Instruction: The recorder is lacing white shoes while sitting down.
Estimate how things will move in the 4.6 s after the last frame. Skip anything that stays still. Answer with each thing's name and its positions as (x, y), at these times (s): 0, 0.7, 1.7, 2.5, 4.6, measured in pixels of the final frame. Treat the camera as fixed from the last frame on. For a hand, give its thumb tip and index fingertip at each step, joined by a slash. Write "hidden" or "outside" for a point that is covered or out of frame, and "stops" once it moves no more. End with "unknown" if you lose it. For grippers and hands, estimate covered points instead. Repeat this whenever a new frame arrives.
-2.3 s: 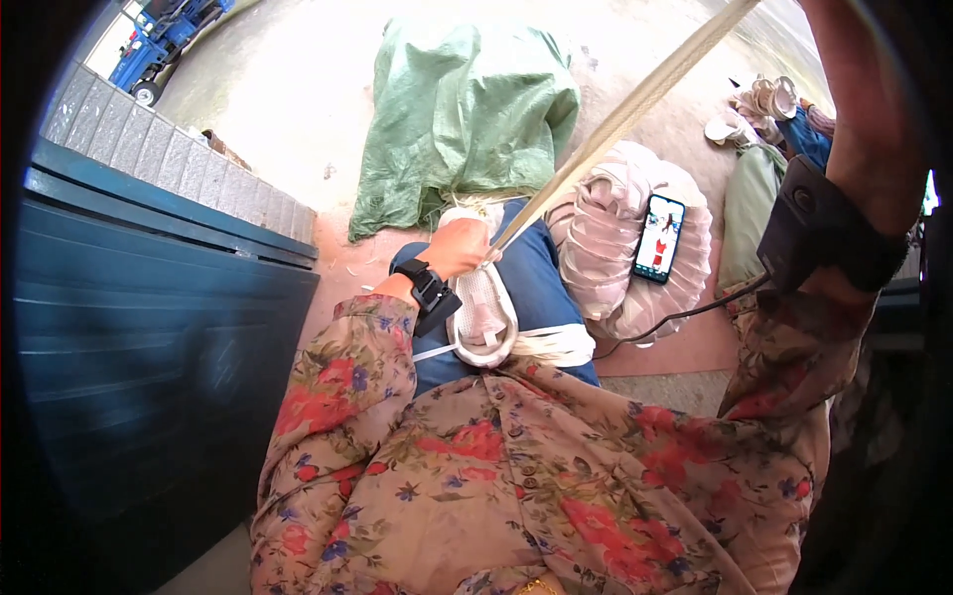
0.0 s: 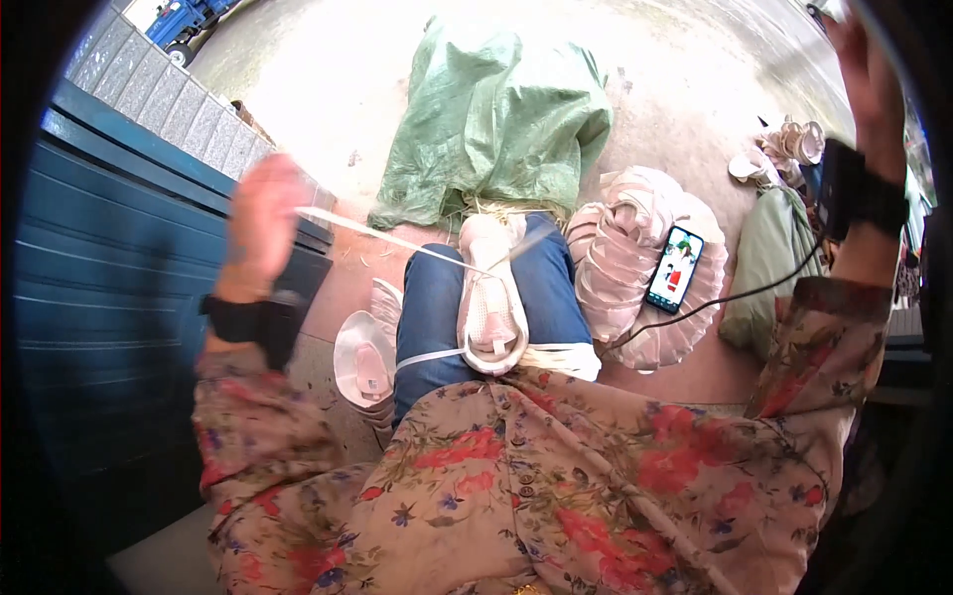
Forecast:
white flat shoelace: (488, 272) (495, 277) (489, 279) (491, 280) (511, 285)
left hand: (285, 164)/(283, 174) (460, 277)/(463, 293) (459, 283)/(452, 286) (474, 295)/(462, 292) (499, 272)/(488, 270)
right hand: (836, 24)/(837, 23) (521, 288)/(521, 292) (517, 285)/(521, 284) (509, 295)/(523, 293) unknown

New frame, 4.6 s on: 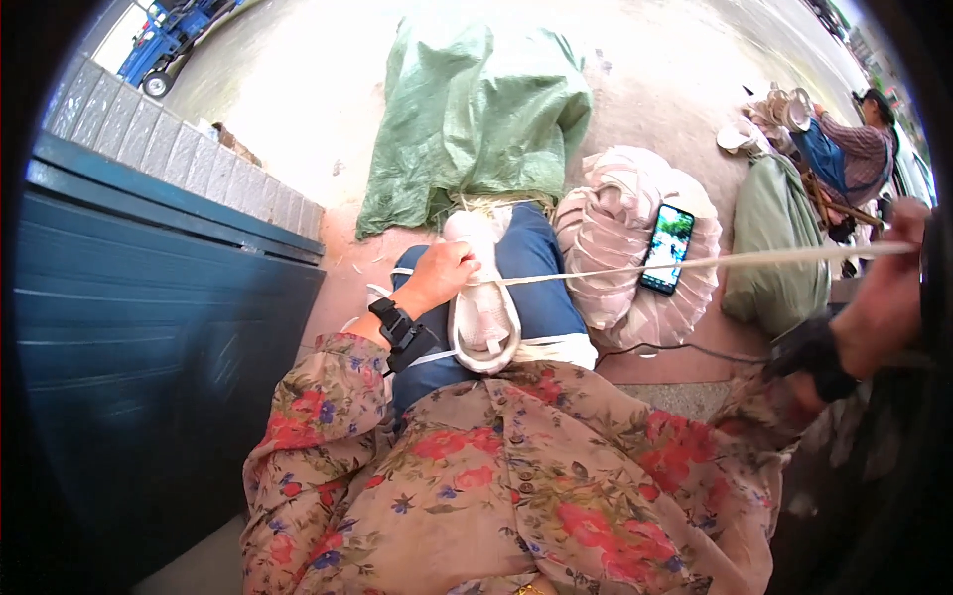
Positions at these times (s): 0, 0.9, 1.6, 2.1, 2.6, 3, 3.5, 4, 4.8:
white flat shoelace: (500, 281) (482, 281) (497, 277) (480, 283) (473, 283) (479, 285) stops
left hand: (486, 269)/(476, 267) (442, 293)/(438, 294) (457, 293)/(451, 288) (411, 228)/(424, 255) (181, 244)/(193, 241) (412, 291)/(420, 291) (448, 303)/(446, 303) (449, 298)/(443, 299) (462, 300)/(451, 305)

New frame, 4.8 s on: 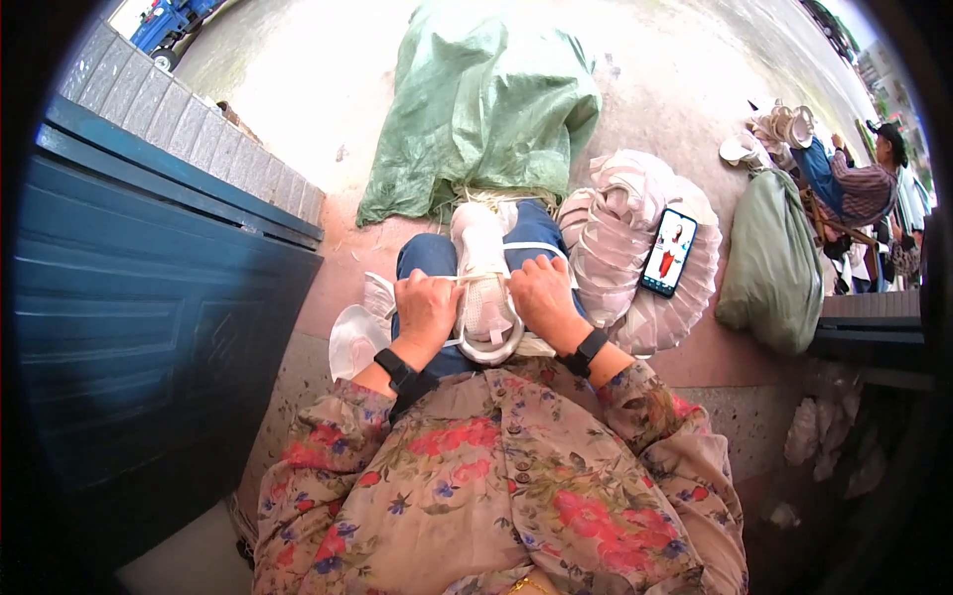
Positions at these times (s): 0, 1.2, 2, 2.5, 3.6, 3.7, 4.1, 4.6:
white flat shoelace: (482, 275) (485, 270) (484, 270) (488, 270) (520, 279) (534, 280) (486, 275) (479, 278)
left hand: (462, 291)/(450, 295) (458, 249)/(452, 247) (480, 259)/(475, 255) (490, 251)/(492, 247) (512, 266)/(508, 259) (506, 262)/(499, 252) (465, 284)/(457, 279) (458, 282)/(452, 286)
right hand: (507, 287)/(519, 289) (607, 300)/(620, 281) (521, 294)/(521, 284) (515, 296)/(516, 291) (790, 212)/(774, 187) unknown

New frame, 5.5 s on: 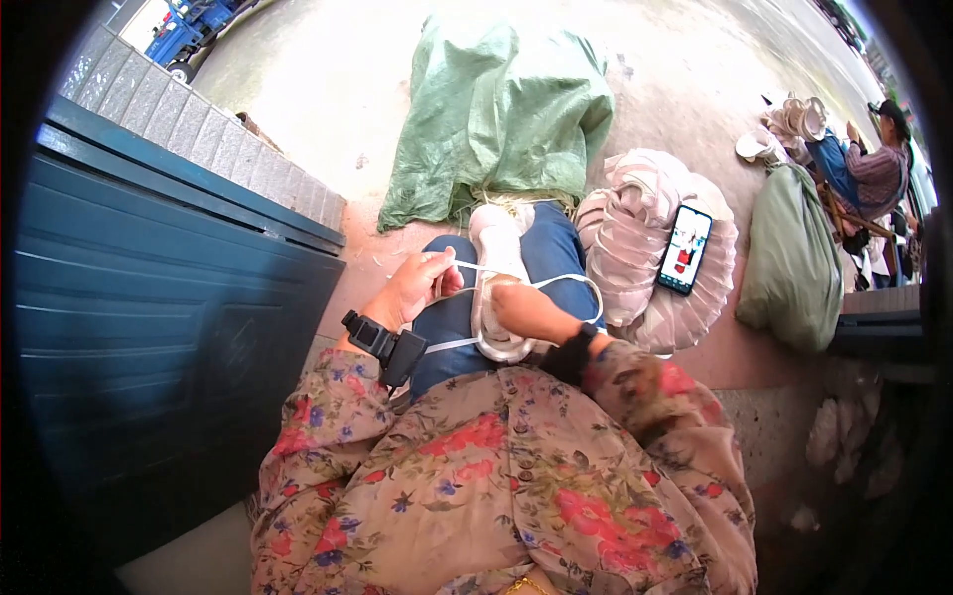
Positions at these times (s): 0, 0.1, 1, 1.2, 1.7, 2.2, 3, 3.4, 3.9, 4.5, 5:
left hand: (449, 250)/(451, 272) (440, 252)/(443, 273) (485, 290)/(475, 289) (490, 284)/(483, 282) (485, 280)/(484, 279) (493, 302)/(492, 297) (470, 312)/(471, 297) (284, 157)/(296, 165) (446, 275)/(455, 281) (487, 302)/(477, 308) (501, 297)/(500, 297)
right hand: (496, 306)/(499, 306) (516, 299)/(515, 309) (853, 272)/(843, 281) (844, 273)/(832, 285) (831, 255)/(823, 264) (736, 213)/(733, 234) (525, 311)/(537, 317) (528, 314)/(538, 321) (534, 298)/(538, 293) (519, 300)/(517, 294) (511, 291)/(517, 294)

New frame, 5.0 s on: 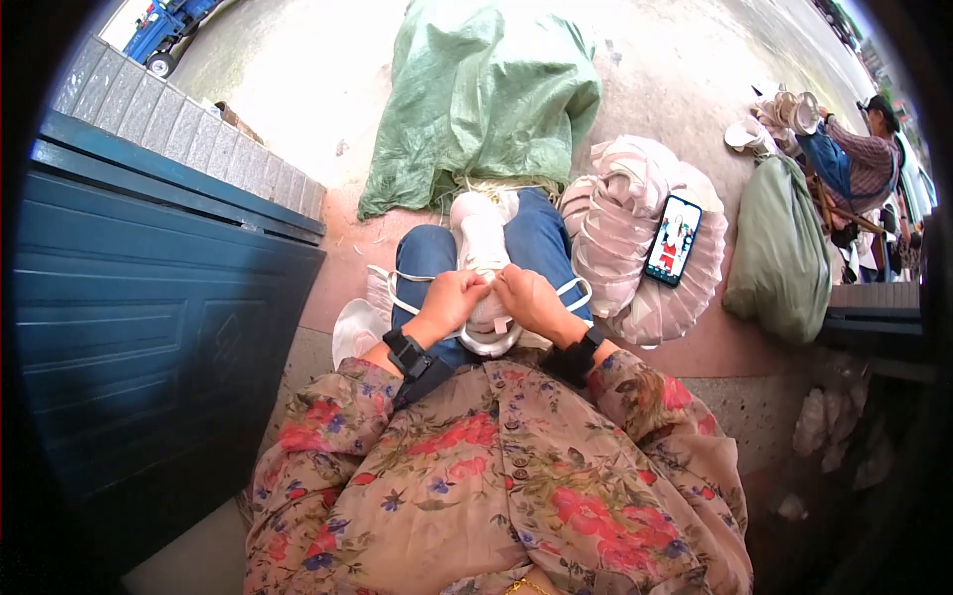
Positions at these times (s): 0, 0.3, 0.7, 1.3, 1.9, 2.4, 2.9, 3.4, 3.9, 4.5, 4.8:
left hand: (489, 289)/(487, 289) (485, 275)/(481, 251) (408, 73)/(415, 76) (285, 143)/(290, 151) (292, 145)/(301, 149) (463, 293)/(466, 282) (483, 291)/(472, 291) (265, 327)/(260, 322) (415, 263)/(419, 253) (478, 295)/(473, 288) (474, 285)/(461, 300)
right hand: (500, 283)/(505, 286) (508, 272)/(515, 280) (549, 237)/(549, 228) (515, 279)/(515, 275) (495, 282)/(496, 284) (486, 276)/(482, 267) (489, 287)/(482, 280) (490, 260)/(492, 244) (729, 162)/(728, 149) (511, 286)/(512, 278) (493, 263)/(511, 263)

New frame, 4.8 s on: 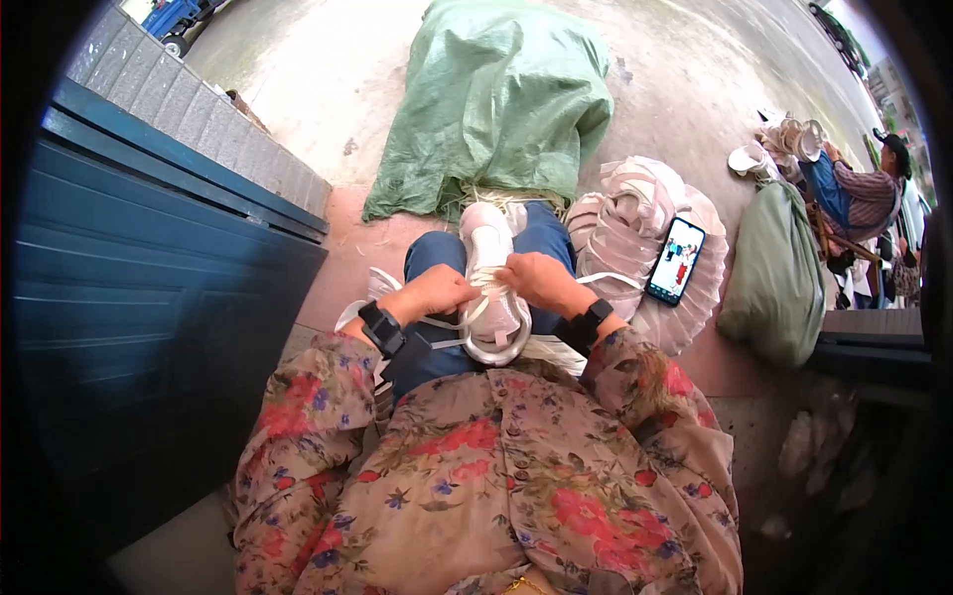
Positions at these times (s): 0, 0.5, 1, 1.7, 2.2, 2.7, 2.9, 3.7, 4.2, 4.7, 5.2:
left hand: (478, 294)/(464, 308) (466, 288)/(458, 284) (473, 295)/(468, 293) (473, 296)/(462, 301) (462, 296)/(454, 296) (499, 298)/(502, 292) (498, 295)/(497, 290) (483, 295)/(490, 285) (458, 293)/(449, 283) (461, 308)/(450, 303) (489, 298)/(491, 292)
right hand: (499, 273)/(515, 274) (528, 274)/(544, 290) (523, 284)/(524, 278) (498, 286)/(509, 299) (510, 297)/(504, 280) (512, 298)/(505, 275) (513, 294)/(504, 270) (494, 287)/(485, 276) (507, 288)/(497, 278) (507, 284)/(500, 270) (508, 264)/(501, 246)

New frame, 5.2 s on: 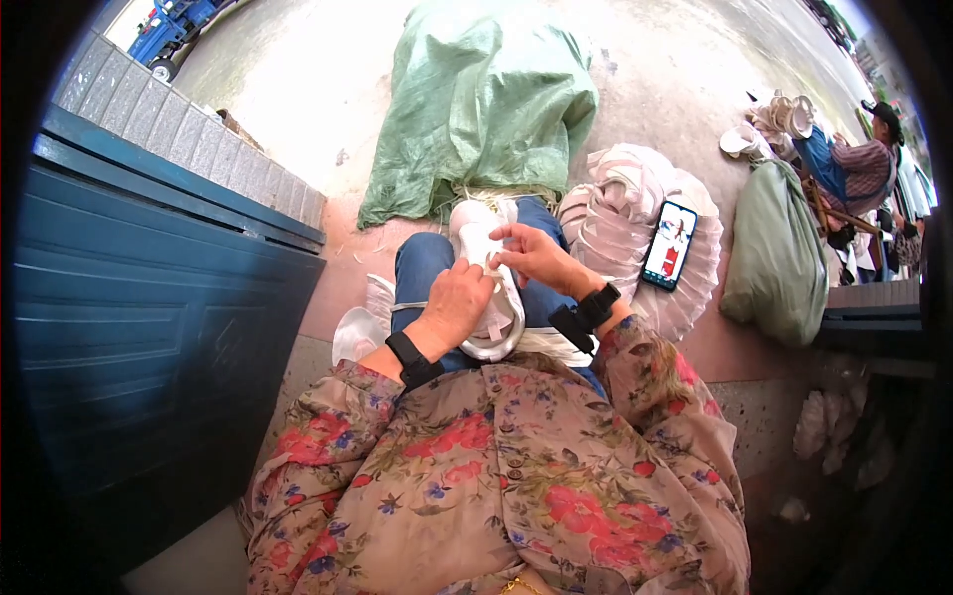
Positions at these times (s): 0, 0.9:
left hand: (483, 294)/(484, 289) (448, 312)/(432, 313)
right hand: (498, 259)/(491, 241) (504, 285)/(492, 271)

